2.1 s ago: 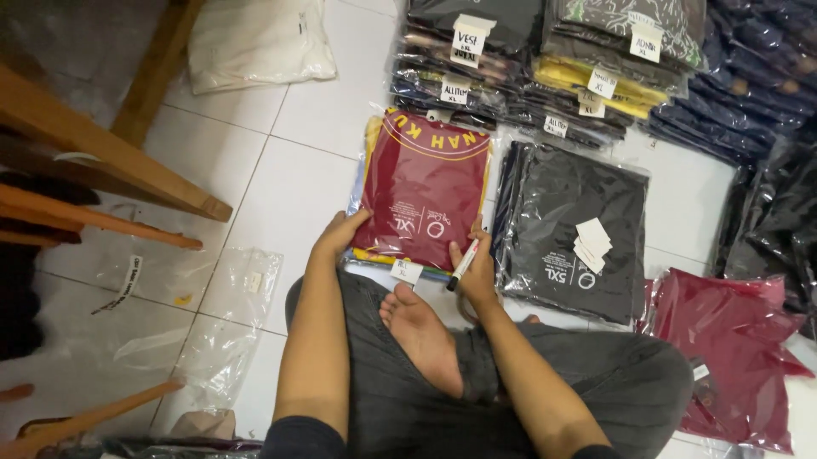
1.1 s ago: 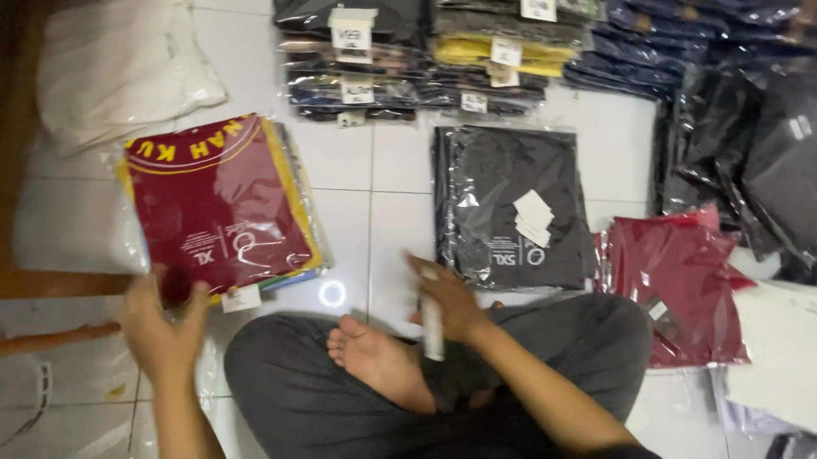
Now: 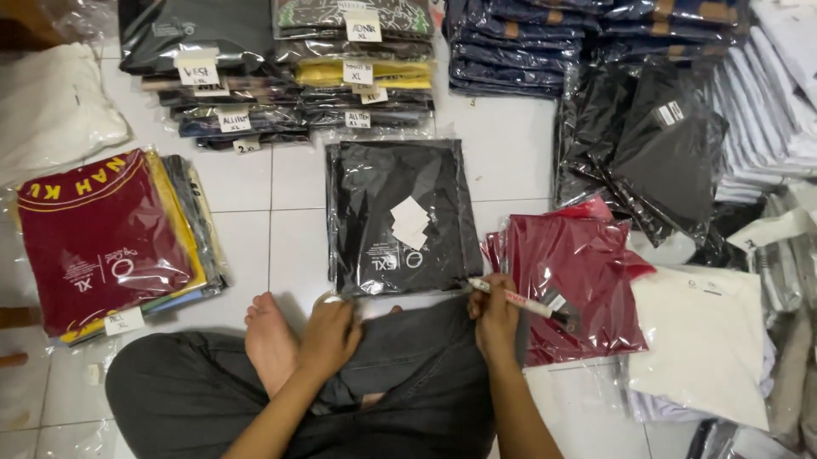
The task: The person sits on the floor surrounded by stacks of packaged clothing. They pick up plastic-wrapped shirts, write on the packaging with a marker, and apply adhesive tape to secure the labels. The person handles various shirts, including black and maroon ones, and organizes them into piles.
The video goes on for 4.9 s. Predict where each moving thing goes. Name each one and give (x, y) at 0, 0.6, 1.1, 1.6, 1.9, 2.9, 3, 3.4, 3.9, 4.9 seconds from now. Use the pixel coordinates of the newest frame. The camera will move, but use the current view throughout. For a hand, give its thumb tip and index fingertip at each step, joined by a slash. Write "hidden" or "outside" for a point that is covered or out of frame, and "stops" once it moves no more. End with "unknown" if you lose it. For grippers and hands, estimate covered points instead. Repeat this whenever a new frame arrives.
white marker with black cap: (521, 302) (541, 299) (548, 323) (522, 300) (516, 318) (513, 309) (510, 309) (518, 314) (517, 300) (507, 290)
roll of adhesive tape: (334, 306) (346, 307) (333, 307) (308, 359) (308, 359) (308, 359) (308, 359) (348, 312) (281, 273) (258, 260)
left hand: (358, 326)/(355, 309) (355, 332)/(321, 347) (348, 333)/(323, 339) (347, 331)/(327, 332) (352, 364)/(333, 325) (385, 412)/(382, 392) (363, 371)/(364, 355) (349, 306)/(347, 309) (269, 283)/(265, 253) (412, 242)/(431, 218)
right hand: (491, 280)/(485, 281) (510, 270)/(509, 278) (532, 283)/(532, 286) (497, 277)/(504, 273) (482, 293)/(488, 293) (497, 288)/(494, 280) (495, 285)/(495, 279) (506, 289)/(506, 284) (510, 283)/(512, 269) (499, 271)/(499, 270)

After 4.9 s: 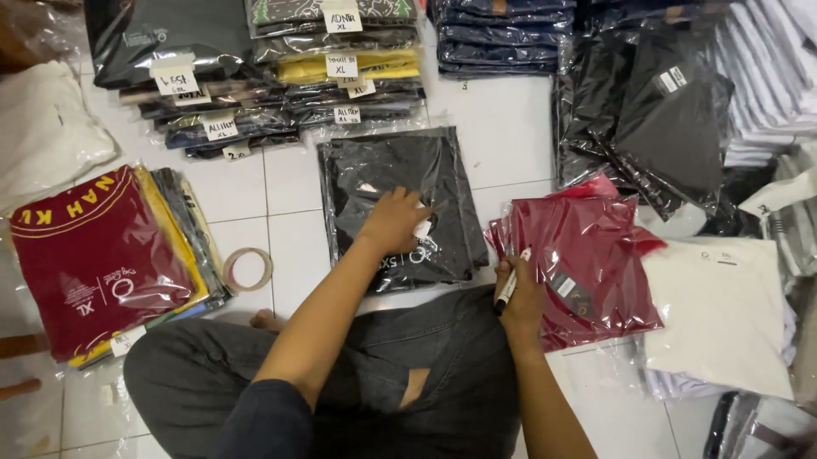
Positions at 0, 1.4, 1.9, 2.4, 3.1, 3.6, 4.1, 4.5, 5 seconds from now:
white marker with black cap: (512, 282) (511, 276) (516, 279) (521, 284) (529, 299) (523, 337) (515, 336) (557, 389) (586, 377)
bunch of white paper labels: (421, 226) (307, 264) (310, 267) (295, 267) stops
left hand: (410, 239)/(428, 212) (297, 269)/(299, 250) (322, 283)/(304, 242) (283, 262)/(289, 260) (285, 280)/(286, 278) (358, 316)/(357, 318) (369, 330)/(364, 320) (382, 330)/(382, 320) (375, 371)/(369, 360)
right hand: (503, 263)/(503, 262) (500, 266)/(504, 259) (503, 272)/(509, 262) (506, 274)/(513, 266) (514, 288)/(520, 280) (502, 326)/(510, 313) (492, 339)/(516, 329) (526, 376)/(562, 382) (559, 363)/(584, 363)

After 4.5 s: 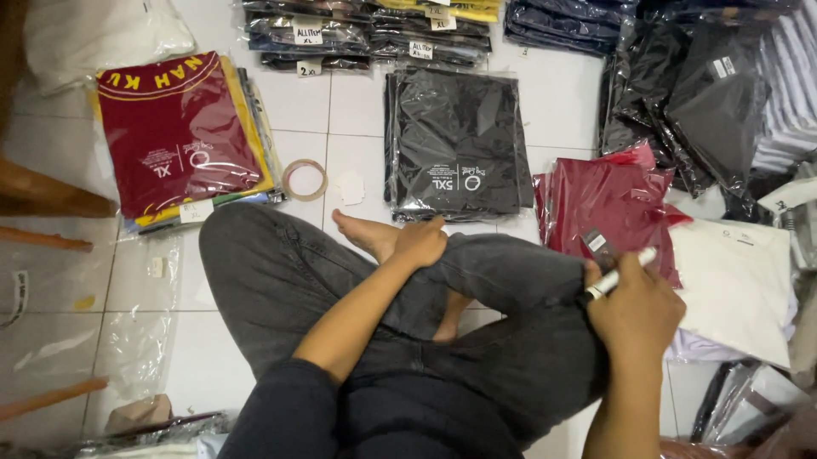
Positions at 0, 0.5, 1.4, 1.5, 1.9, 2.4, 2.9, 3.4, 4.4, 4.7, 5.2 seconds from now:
white marker with black cap: (617, 277) (637, 279) (508, 156) (535, 147) (481, 175) (471, 168) (480, 163) (501, 161) (515, 177) (509, 175) (496, 166)
single white paper label: hidden hidden hidden (379, 157) (389, 163) (380, 158) (377, 160) (421, 159) (438, 164) stops
bagged black 5XL shirt: (457, 144) (457, 144) (459, 110) (465, 105) (473, 122) (468, 106) (457, 94) (428, 82) stops
left hand: (440, 234)/(437, 230) (436, 260)/(428, 253) (381, 157)/(375, 147) (392, 155)/(378, 145) (409, 168)/(395, 154) (377, 152)/(355, 121) (375, 157)/(378, 157) (419, 166)/(412, 145) (439, 177)/(435, 150) (436, 174)/(432, 154) (438, 175)/(434, 157)
right hand: (591, 261)/(620, 274) (614, 264)/(635, 271) (500, 138)/(498, 134) (526, 127)/(533, 141) (470, 190)/(477, 168) (444, 193)/(466, 165) (451, 170)/(472, 157) (512, 150)/(505, 132) (481, 174)/(477, 169) (466, 171)/(472, 165) (455, 166)/(459, 164)

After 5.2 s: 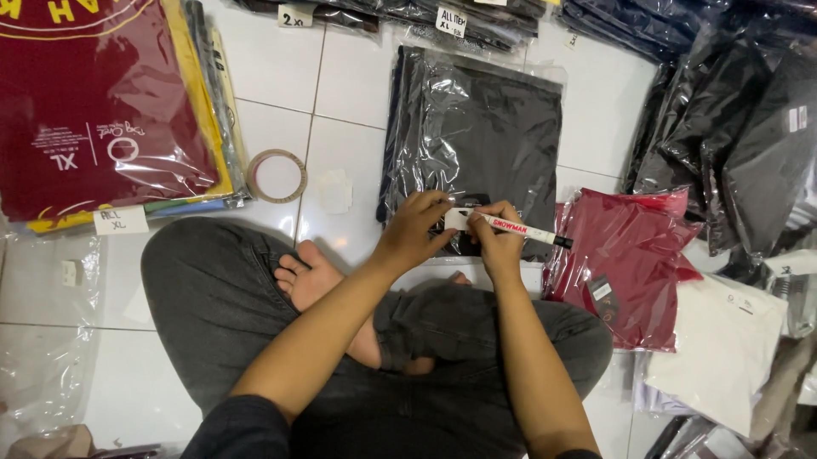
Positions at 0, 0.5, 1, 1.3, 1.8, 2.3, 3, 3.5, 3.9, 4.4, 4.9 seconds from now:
white marker with black cap: (521, 229) (514, 231) (535, 228) (524, 227) (563, 235) (532, 220) (557, 209) (545, 213) (550, 219) (551, 222) (522, 254)
single white paper label: (457, 219) (459, 218) (462, 220) (460, 219) (443, 212) (416, 200) (255, 126) (277, 132) (306, 142) (346, 160) (388, 178)
bagged black 5XL shirt: (483, 150) (483, 150) (483, 150) (483, 150) (483, 150) (483, 151) (301, 105) (313, 106) (320, 111) (307, 112) (308, 110)
bagged dark gray shirt with white lettering: (491, 170) (491, 170) (491, 170) (491, 170) (491, 170) (491, 170) (491, 170) (483, 144) (481, 147) (492, 149) (493, 155)
left hand: (454, 231)/(453, 207) (454, 232)/(453, 208) (455, 232)/(453, 209) (454, 232)/(454, 209) (430, 204)/(422, 205) (417, 199)/(400, 165) (248, 130)/(248, 117) (274, 134)/(273, 114) (301, 138)/(303, 122) (243, 141)/(235, 103) (408, 189)/(397, 156)
right hand: (473, 215)/(477, 212) (468, 220)/(472, 222) (491, 213)/(492, 222) (474, 217)/(478, 223) (557, 200)/(573, 210) (528, 203)/(543, 202) (551, 188)/(568, 192) (535, 201)/(549, 204) (540, 210)/(555, 208) (549, 212)/(558, 210) (522, 235)/(530, 233)

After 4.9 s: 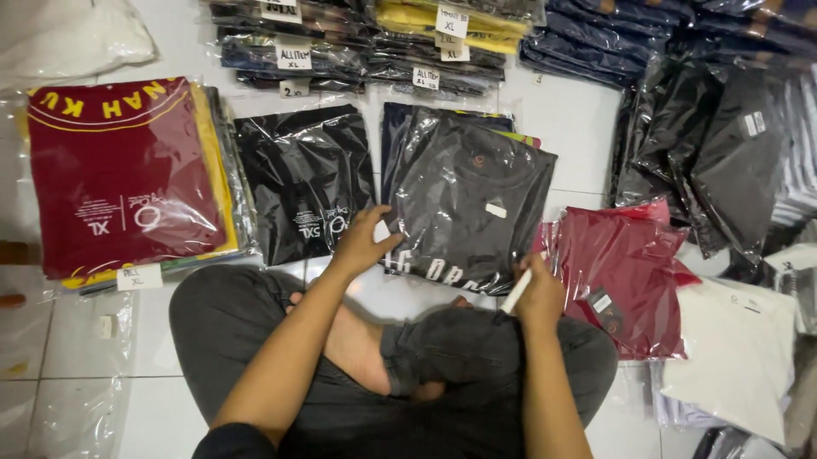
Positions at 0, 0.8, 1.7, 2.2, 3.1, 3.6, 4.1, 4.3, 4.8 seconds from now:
white marker with black cap: (518, 291) (466, 280) (473, 290) (467, 291) (572, 260) hidden hidden hidden hidden
bagged dark gray shirt with white lettering: (472, 201) (466, 207) (466, 207) (466, 207) (477, 207) (529, 225) (560, 240) (571, 249) (567, 256)
bagged crimson shirt with lime print: (521, 140) (521, 140) (521, 140) (521, 140) (521, 140) (521, 140) (504, 195) (507, 201) (394, 283)
left hand: (402, 239)/(390, 210) (450, 309)/(444, 296) (427, 294)/(425, 279) (430, 308)/(424, 296) (428, 265)/(410, 248) (421, 274)/(420, 257) (456, 250)/(439, 242) (470, 262)/(465, 245) (322, 356)/(330, 318)
right hand: (517, 272)/(523, 270) (458, 259)/(478, 262) (461, 276)/(455, 287) (443, 284)/(441, 295) (518, 262)/(541, 252) (588, 277)/(591, 274) (626, 293)/(628, 294) (645, 306)/(648, 300) (475, 257)/(492, 219)

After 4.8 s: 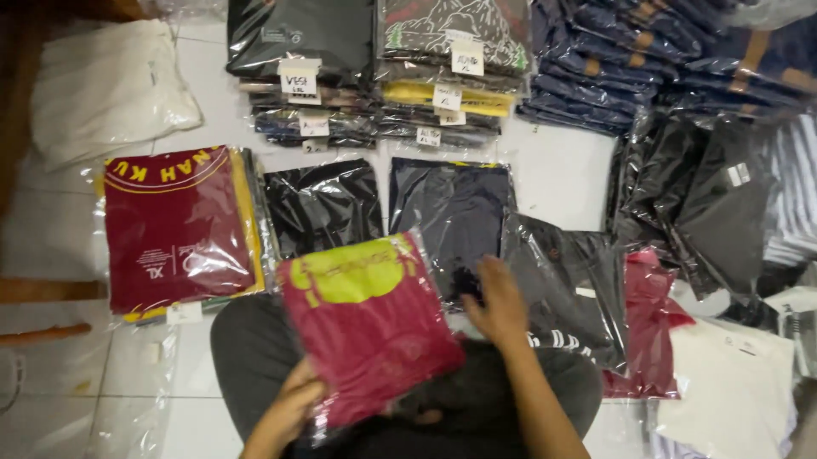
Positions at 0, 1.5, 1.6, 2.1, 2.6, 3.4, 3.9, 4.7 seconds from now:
bagged crimson shirt with lime print: (370, 325) (279, 391) (279, 386) (275, 386) (274, 403) stops
bagged navy shirt with small green logo: (451, 223) (330, 218) stops
bagged gray shirt with yellow collar: (475, 164) (475, 164) (475, 164) (443, 236) (474, 226) (476, 225) (458, 217) (580, 274)
left hand: (322, 394)/(332, 357) outside/(245, 453) outside/(240, 458) (206, 407)/(214, 401) stops
right hand: (467, 299)/(480, 263) (366, 271)/(328, 259) (366, 271)/(329, 256) (432, 327)/(454, 271) (520, 270)/(512, 280) (482, 288)/(483, 289) (492, 274)/(492, 251) (476, 331)/(487, 279)

